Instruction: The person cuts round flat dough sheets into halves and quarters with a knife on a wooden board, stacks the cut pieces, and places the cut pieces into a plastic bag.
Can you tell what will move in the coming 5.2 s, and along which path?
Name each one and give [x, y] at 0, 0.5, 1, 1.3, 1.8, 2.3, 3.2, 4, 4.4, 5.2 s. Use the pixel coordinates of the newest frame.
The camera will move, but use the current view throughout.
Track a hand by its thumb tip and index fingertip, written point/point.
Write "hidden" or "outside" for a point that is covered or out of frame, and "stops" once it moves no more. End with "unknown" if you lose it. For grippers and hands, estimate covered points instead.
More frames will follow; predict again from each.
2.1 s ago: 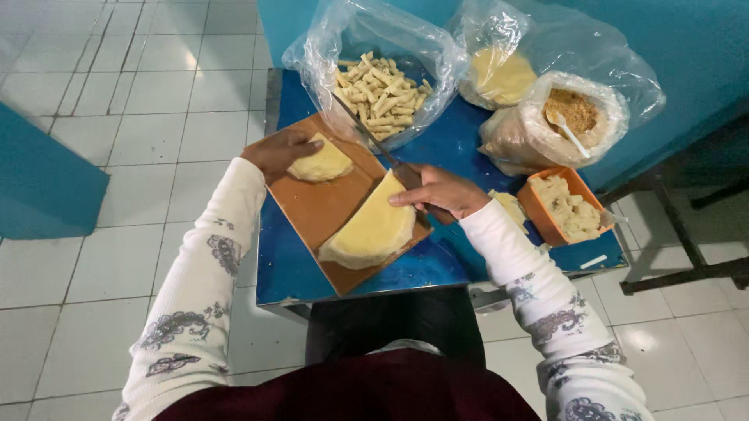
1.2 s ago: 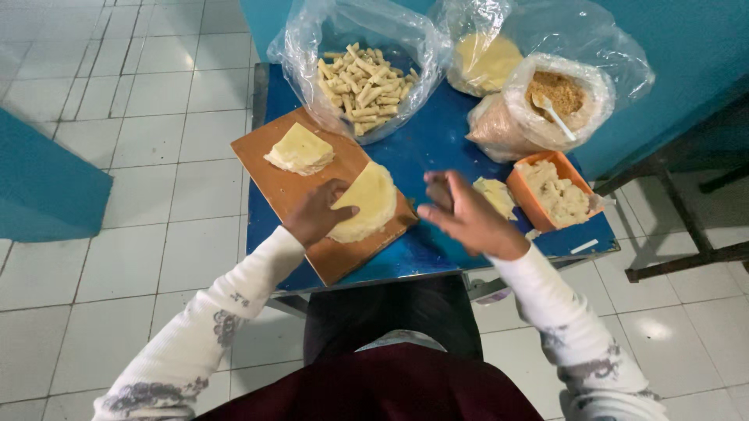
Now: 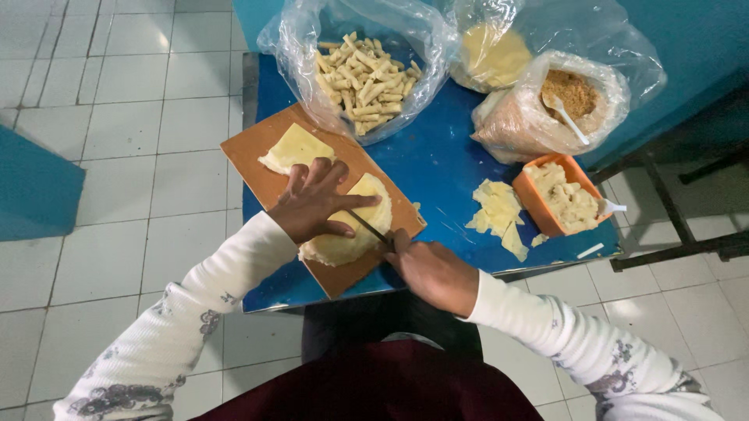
knife with dark handle: [382, 236] [394, 249] [382, 237] [433, 275] [344, 153] [341, 149] [321, 66] [314, 208] stops
half-round stack of dough sheets: [351, 225] [353, 225] [349, 219] [351, 217] [353, 216] [365, 201] [292, 116] stops
large clear plastic bag: [550, 33] [550, 33] [550, 33] [550, 33] [550, 33] [550, 33] [550, 33] [550, 33] [536, 24] [535, 16]
left hand: [348, 239]/[376, 204] [348, 235]/[375, 196] [341, 233]/[372, 192] [342, 227]/[372, 187] [347, 219]/[324, 203] [281, 112]/[269, 114] [277, 119]/[273, 110] [372, 269]/[373, 206] [365, 278]/[362, 221] [394, 291]/[387, 228]
right hand: [387, 257]/[404, 250] [402, 269]/[419, 263] [392, 262]/[399, 250] [442, 296]/[457, 288] [366, 181]/[352, 143] [366, 189]/[359, 172] [324, 123]/[333, 112] [539, 112]/[527, 96] [587, 68]/[570, 61] [499, 46]/[490, 47]

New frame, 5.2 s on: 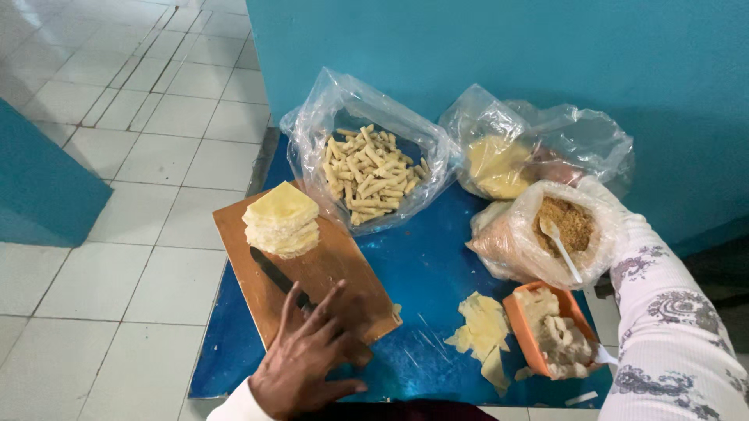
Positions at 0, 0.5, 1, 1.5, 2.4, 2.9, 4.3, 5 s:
knife with dark handle: [288, 288] [288, 288] [288, 288] [288, 288] [288, 288] [316, 325] [348, 327] [352, 332]
round stack of dough sheets: [501, 166] [500, 166] [500, 161] [567, 165] [426, 288] [280, 278] [334, 310] [335, 312]
left hand: [363, 394]/[370, 320] [415, 380]/[422, 323] [408, 369]/[416, 318] [401, 362]/[413, 314] [343, 265]/[379, 251] [241, 265]/[272, 243] [334, 328]/[357, 271] [333, 330]/[357, 275]
right hand: [516, 155]/[508, 153] [516, 162]/[509, 159] [513, 157]/[507, 152] [562, 180]/[559, 174] [478, 266]/[464, 243] [318, 323]/[333, 289] [369, 342]/[385, 326] [375, 349]/[392, 332]

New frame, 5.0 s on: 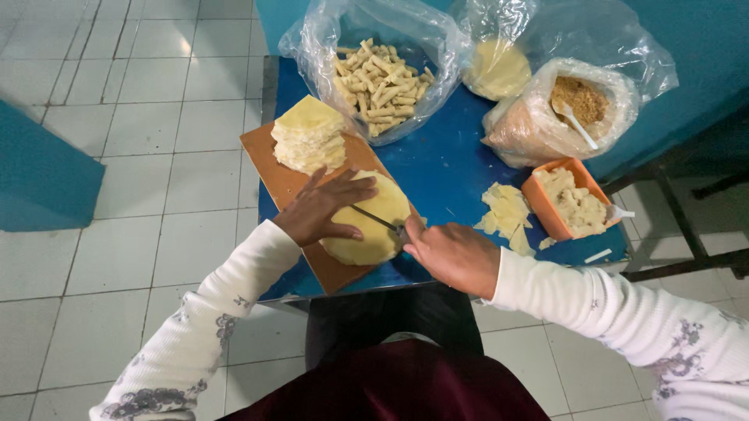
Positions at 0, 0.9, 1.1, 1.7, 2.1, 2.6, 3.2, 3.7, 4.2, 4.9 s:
knife with dark handle: [389, 226] [389, 230] [392, 232] [393, 234] [403, 242] [406, 245] [477, 255] [344, 146] [363, 161] [391, 227]
left hand: [362, 244]/[376, 191] [363, 245]/[379, 193] [363, 245]/[378, 194] [359, 245]/[375, 194] [353, 235]/[370, 188] [355, 241]/[371, 191] [341, 210]/[311, 181] [343, 216]/[332, 185] [355, 225]/[356, 203] [344, 203]/[327, 192]
right hand: [406, 250]/[420, 234] [409, 258]/[422, 242] [406, 257]/[418, 239] [404, 260]/[418, 245] [418, 266]/[431, 251] [413, 267]/[428, 253] [486, 288]/[497, 263] [366, 186]/[338, 156] [394, 205]/[394, 184] [391, 245]/[408, 243]

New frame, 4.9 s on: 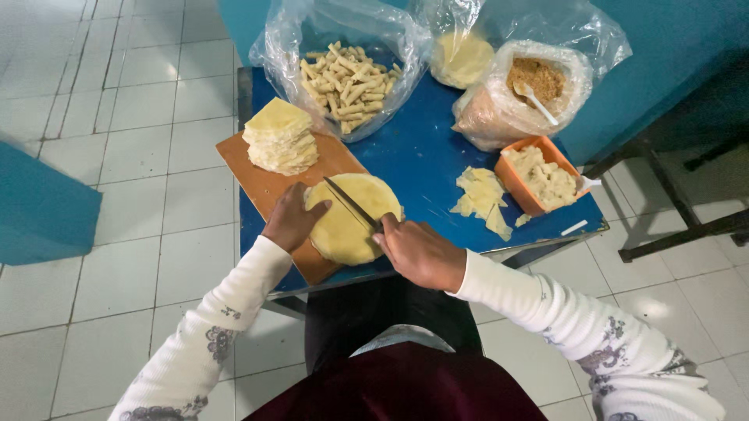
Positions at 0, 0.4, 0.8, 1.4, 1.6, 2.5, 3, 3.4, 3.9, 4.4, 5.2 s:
knife with dark handle: [365, 215] [355, 208] [378, 228] [341, 145] [354, 148] [364, 208] [370, 233] [350, 219] [354, 224] [384, 242] [427, 111]
round stack of dough sheets: [353, 218] [354, 215] [358, 216] [354, 219] [360, 222] [334, 208] [332, 208] [330, 209] [334, 210] [333, 209] [327, 206]
half-round stack of dough sheets: hidden hidden hidden hidden [386, 211] [422, 167] stops
left hand: [329, 203]/[312, 193] [334, 202]/[317, 190] [334, 199]/[319, 187] [324, 204]/[321, 183] [333, 213]/[330, 188] [313, 226]/[287, 200] [336, 233]/[351, 189] [335, 235]/[353, 192] [336, 233]/[353, 192] [334, 230]/[352, 189] [326, 202]/[310, 202]
right hand: [373, 236]/[390, 233] [372, 233]/[379, 224] [394, 261]/[412, 261] [354, 193]/[339, 160] [383, 194]/[380, 175] [385, 247]/[386, 218] [384, 260]/[398, 247] [368, 233]/[370, 228] [363, 241]/[372, 235] [405, 273]/[417, 265] [421, 156]/[437, 139]

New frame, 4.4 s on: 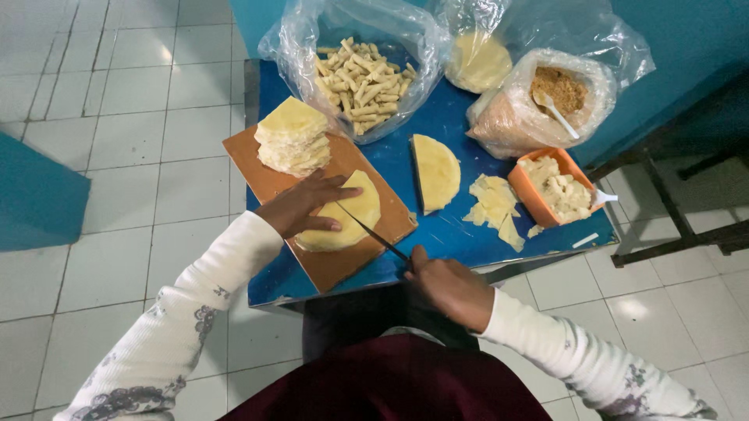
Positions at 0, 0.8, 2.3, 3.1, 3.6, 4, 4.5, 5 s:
knife with dark handle: [391, 247] [441, 114] [406, 184] [379, 226] [367, 214] [386, 230] [373, 216] [424, 258]
round stack of dough sheets: [344, 214] [337, 210] [426, 160] stops
half-round stack of dough sheets: [435, 173] [431, 171] [357, 194] [353, 207] stops
left hand: [340, 233]/[360, 191] [333, 204]/[316, 202] [343, 208]/[334, 203] [348, 230]/[364, 180] [347, 233]/[368, 188] [344, 233]/[365, 185] stops
right hand: [411, 279]/[424, 271] [430, 159]/[445, 141] [397, 206]/[407, 176] [396, 257]/[410, 245] [372, 235]/[385, 231] [398, 261]/[412, 251] [376, 244]/[385, 233] [434, 284]/[448, 276]

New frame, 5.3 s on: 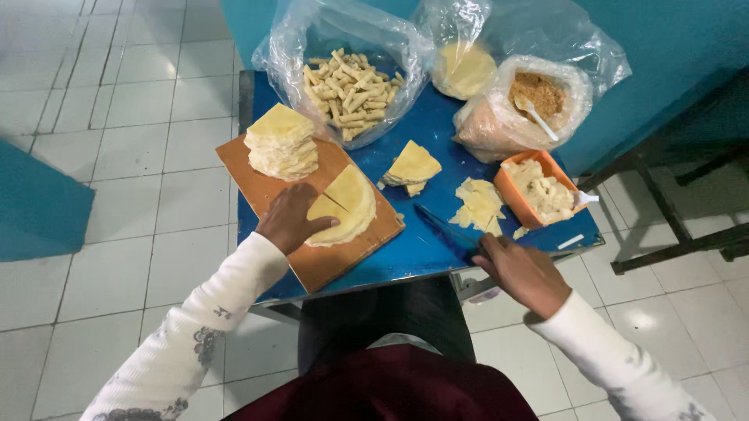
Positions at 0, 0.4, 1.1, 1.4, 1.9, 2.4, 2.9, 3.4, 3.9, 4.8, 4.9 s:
knife with dark handle: [459, 237] [458, 231] [456, 219] [456, 219] [456, 219] [456, 219] [456, 219] [456, 219] [456, 219] [456, 219] hidden
half-round stack of dough sheets: [344, 209] [342, 210] [352, 197] [390, 183] [387, 178] [379, 185] [380, 178] [376, 177] [376, 177] hidden hidden
round stack of dough sheets: [463, 70] [463, 70] [463, 70] [463, 70] [463, 70] [456, 75] [479, 47] outside [436, 14] [347, 243] [347, 243]
large clear plastic bag: [522, 35] [522, 35] [522, 35] [522, 35] [506, 33] [497, 39] [516, 23] outside [396, 6] [150, 135] [128, 147]
left hand: [336, 223]/[317, 195] [337, 229]/[311, 214] [330, 191]/[322, 185] [382, 181]/[368, 165] [390, 223]/[389, 195] [376, 201]/[367, 172] [382, 197]/[369, 164] [431, 82]/outside outside [12, 106]/outside outside
right hand: [474, 258]/[486, 246] [376, 189]/[363, 175] [363, 173]/[369, 156] [449, 109]/[442, 104] [528, 77]/[517, 62] [479, 101]/[476, 84] [494, 62]/[498, 12] outside [473, 20]/outside [359, 196]/[373, 119] [334, 146]/[306, 103]

